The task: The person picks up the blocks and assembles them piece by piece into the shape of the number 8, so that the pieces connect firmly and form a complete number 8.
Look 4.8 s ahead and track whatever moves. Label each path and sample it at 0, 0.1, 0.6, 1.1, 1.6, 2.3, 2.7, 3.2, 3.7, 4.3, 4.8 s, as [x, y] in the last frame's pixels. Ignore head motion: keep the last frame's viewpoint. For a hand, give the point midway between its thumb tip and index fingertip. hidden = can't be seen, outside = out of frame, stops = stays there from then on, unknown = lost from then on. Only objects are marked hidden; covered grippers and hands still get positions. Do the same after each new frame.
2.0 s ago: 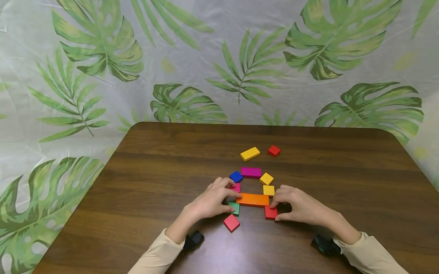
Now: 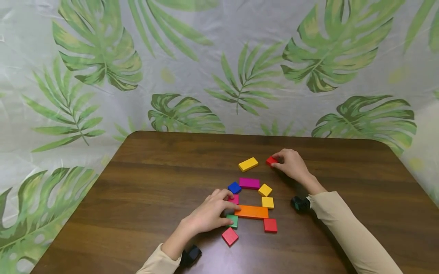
red square block: [272, 161] [272, 162] [276, 166] [282, 175] [288, 185] [294, 200] [297, 209] [297, 217] [297, 226] [290, 243] [276, 244]
right hand: [274, 160] [274, 161] [279, 165] [285, 174] [290, 186] [295, 200] [298, 210] [299, 219] [299, 228] [293, 247] [279, 247]

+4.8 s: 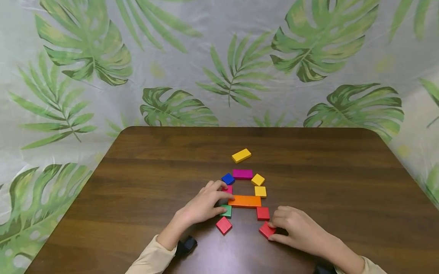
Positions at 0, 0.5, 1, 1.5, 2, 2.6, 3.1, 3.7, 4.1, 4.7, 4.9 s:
right hand: [271, 233] [268, 231] [268, 230] [268, 231] [267, 231] [267, 231] [268, 217] [265, 180] [257, 160] [249, 151] [250, 153]

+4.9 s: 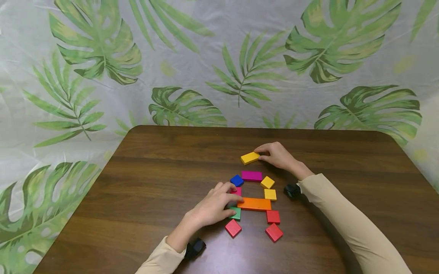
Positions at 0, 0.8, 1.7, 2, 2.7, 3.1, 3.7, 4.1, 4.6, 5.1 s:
yellow rectangular block: [250, 158] [275, 166] [301, 189] [305, 205] [308, 229] [303, 246] [282, 257] [268, 253] [265, 251] [260, 245]
right hand: [259, 154] [284, 165] [310, 190] [315, 205] [318, 230] [313, 246] [293, 259] [279, 256] [273, 255] [267, 249]

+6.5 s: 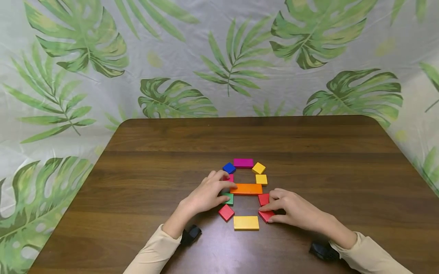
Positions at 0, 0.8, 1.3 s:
right hand: [265, 215] [255, 223] unknown

